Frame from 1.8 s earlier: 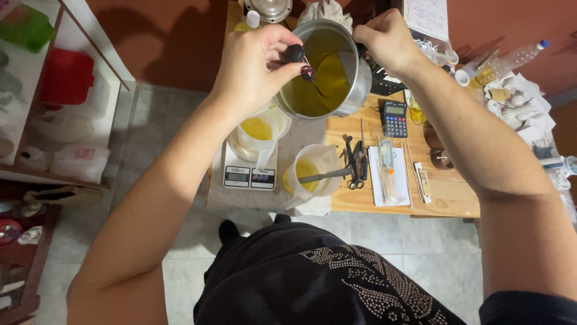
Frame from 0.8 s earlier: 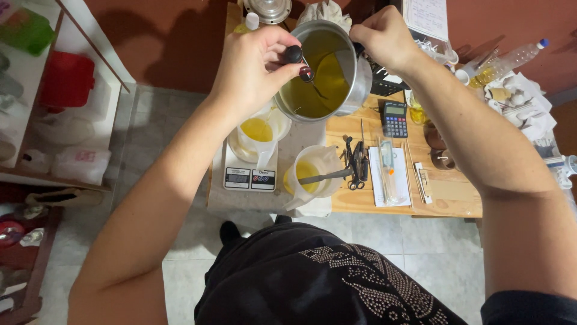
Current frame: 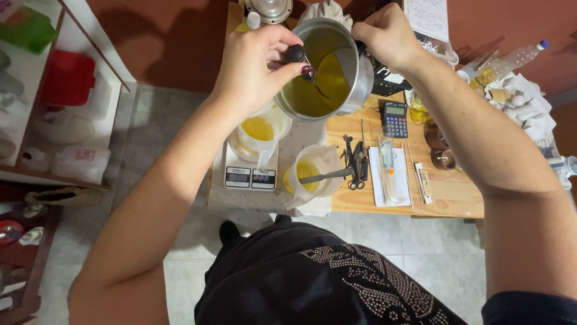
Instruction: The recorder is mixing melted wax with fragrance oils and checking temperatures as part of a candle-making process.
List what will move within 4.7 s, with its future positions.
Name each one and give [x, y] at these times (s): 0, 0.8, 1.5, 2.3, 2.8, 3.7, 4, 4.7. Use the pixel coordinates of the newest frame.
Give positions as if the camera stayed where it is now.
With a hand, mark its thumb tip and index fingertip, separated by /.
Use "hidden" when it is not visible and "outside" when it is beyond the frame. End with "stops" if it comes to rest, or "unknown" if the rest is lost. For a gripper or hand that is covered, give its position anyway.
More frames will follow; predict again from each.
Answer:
right hand: [354, 29]/[357, 43] [351, 29]/[354, 42] [351, 29]/[352, 40] stops

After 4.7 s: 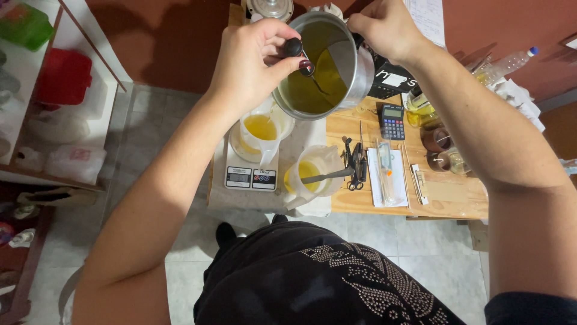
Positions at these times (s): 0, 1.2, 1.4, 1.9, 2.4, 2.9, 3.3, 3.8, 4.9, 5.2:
metal pot: [322, 65] [321, 65] [321, 65] [321, 66] [328, 76] [328, 81] [318, 89] [319, 94] [319, 113] [315, 118]
black probe thermometer: [298, 56] [297, 56] [297, 56] [301, 56] [311, 57] [319, 62] [311, 71] [313, 79] [327, 90] [321, 95]
left hand: [299, 59]/[295, 38] [298, 60]/[294, 39] [298, 60]/[293, 39] [303, 61]/[297, 39] [313, 61]/[309, 41] [320, 67]/[317, 49] [313, 74]/[310, 60] [313, 83]/[310, 70] [325, 89]/[336, 77] [321, 84]/[327, 73]
right hand: [350, 23]/[353, 35] [347, 24]/[349, 34] [345, 24]/[347, 34] [353, 25]/[352, 33] [371, 49]/[378, 52] [367, 57]/[370, 65] [352, 67]/[352, 73] [352, 73]/[354, 81] [347, 114]/[345, 117] [343, 118]/[343, 126]

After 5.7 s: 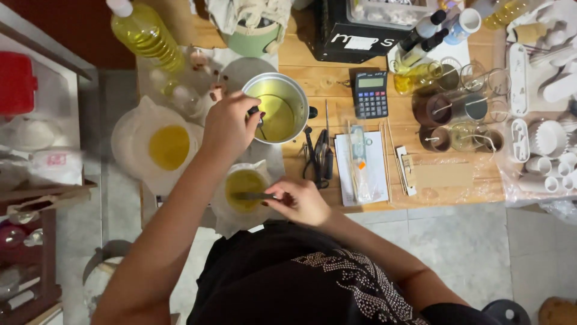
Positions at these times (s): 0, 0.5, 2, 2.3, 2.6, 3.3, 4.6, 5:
black probe thermometer: [256, 116] [245, 144] [245, 127] stops
table knife: [256, 196] [255, 219] [270, 115] [270, 116] [271, 116] [272, 115] [272, 128] [276, 123]
left hand: [260, 115]/[258, 105] [244, 147]/[242, 136] [242, 138]/[236, 127] stops
right hand: [267, 208]/[267, 191] [267, 235]/[265, 225] [281, 127]/[279, 118] [284, 128]/[282, 120] [283, 130]/[282, 122] [286, 126]/[283, 119] [286, 143]/[282, 134] [288, 135]/[287, 128]

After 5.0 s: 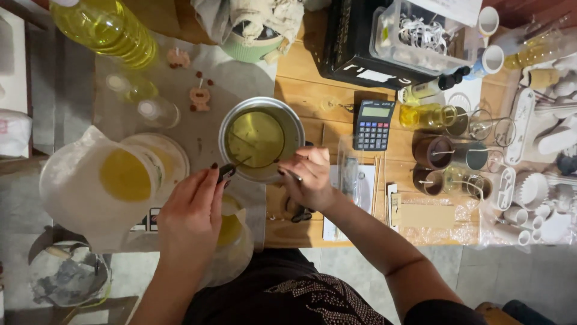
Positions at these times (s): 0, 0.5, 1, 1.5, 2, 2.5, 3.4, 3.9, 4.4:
black probe thermometer: [228, 170] [228, 169] [228, 169] [227, 170] [227, 170] [228, 171] [229, 159] [232, 162] [236, 159]
table knife: [269, 159] [263, 168] [266, 171] [263, 148] [262, 160] [271, 162] [280, 162] [283, 137] [291, 138]
left hand: [221, 186]/[213, 171] [222, 186]/[214, 170] [222, 186]/[213, 170] [220, 186]/[213, 170] [221, 187]/[213, 171] [221, 187]/[214, 172] [229, 170]/[222, 151] [233, 174]/[225, 154] [237, 167]/[233, 147]
right hand: [281, 170]/[281, 167] [272, 178]/[269, 171] [274, 179]/[274, 175] [280, 165]/[276, 158] [272, 176]/[270, 169] [285, 180]/[284, 174] [290, 174]/[285, 164] [294, 146]/[292, 138] [312, 158]/[309, 147]

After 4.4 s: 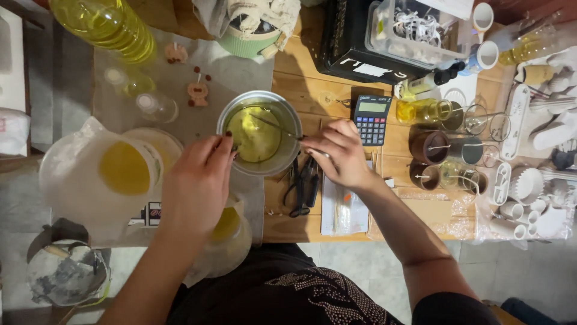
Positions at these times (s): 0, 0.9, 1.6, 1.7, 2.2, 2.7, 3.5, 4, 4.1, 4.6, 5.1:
black probe thermometer: [233, 151] [261, 98] [238, 102] stops
table knife: [287, 132] [302, 156] [357, 186] [333, 229] [219, 240] [252, 287] outside outside outside [358, 273] [307, 187]
small translucent plastic jug: [228, 235] [228, 235] [228, 235] [228, 235] [225, 220] [256, 256] outside [434, 313] [432, 304] [341, 270] [210, 261]
left hand: [233, 157]/[229, 138] [265, 69]/[267, 61] [107, 299]/[107, 280] [116, 288]/[113, 269] [215, 256]/[222, 267] [227, 279]/[229, 288] outside [393, 321]/[380, 324] [391, 314]/[379, 320] [313, 292]/[317, 296] [176, 300]/[195, 296]
right hand: [308, 152]/[305, 141] [319, 159]/[318, 154] [418, 210]/[410, 203] [391, 254]/[384, 243] [216, 243]/[215, 237] [253, 302]/[252, 292] outside outside outside [369, 290]/[370, 283] [332, 196]/[333, 191]

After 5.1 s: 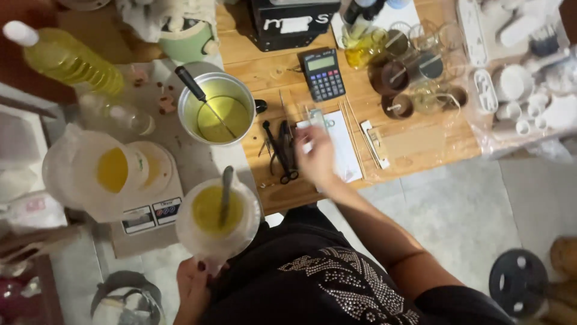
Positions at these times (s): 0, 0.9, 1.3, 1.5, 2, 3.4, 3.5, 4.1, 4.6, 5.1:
black probe thermometer: [197, 91] [197, 91] [197, 91] [197, 91] [197, 91] [197, 91] [197, 91] [197, 91] [190, 89] [228, 119]
small translucent plastic jug: [217, 218] [234, 206] [268, 168] [278, 156] [274, 159] stops
large translucent plastic jug: [92, 173] [92, 173] [92, 173] [92, 173] [92, 173] [152, 181] [176, 181] [206, 186] [213, 188] [213, 188]
black scissors and pliers: [280, 151] [295, 133] [305, 136] [306, 140] [308, 164] [308, 164] [308, 164] [308, 164] hidden hidden
clear plastic thermometer package: [317, 125] [317, 125] [317, 125] [333, 140] [342, 126] [240, 163] stops
white paper notepad: [338, 148] [338, 148] [338, 148] [347, 146] [361, 137] [304, 160] stops
left hand: [204, 262]/[223, 263] [220, 240]/[234, 251] [254, 201]/[270, 211] [262, 186]/[279, 197] [239, 204]/[242, 191] [148, 219]/[180, 214] [172, 220]/[201, 215] [207, 219]/[224, 216] [199, 244]/[200, 227] [202, 232]/[204, 222]
right hand: [298, 137]/[297, 133] [281, 163]/[281, 142] [298, 173]/[298, 149] [314, 187]/[315, 160] [332, 169]/[334, 140] [306, 183]/[314, 164] [310, 167]/[317, 148] [215, 108]/[224, 92] [174, 93]/[193, 89] [213, 130]/[221, 115]

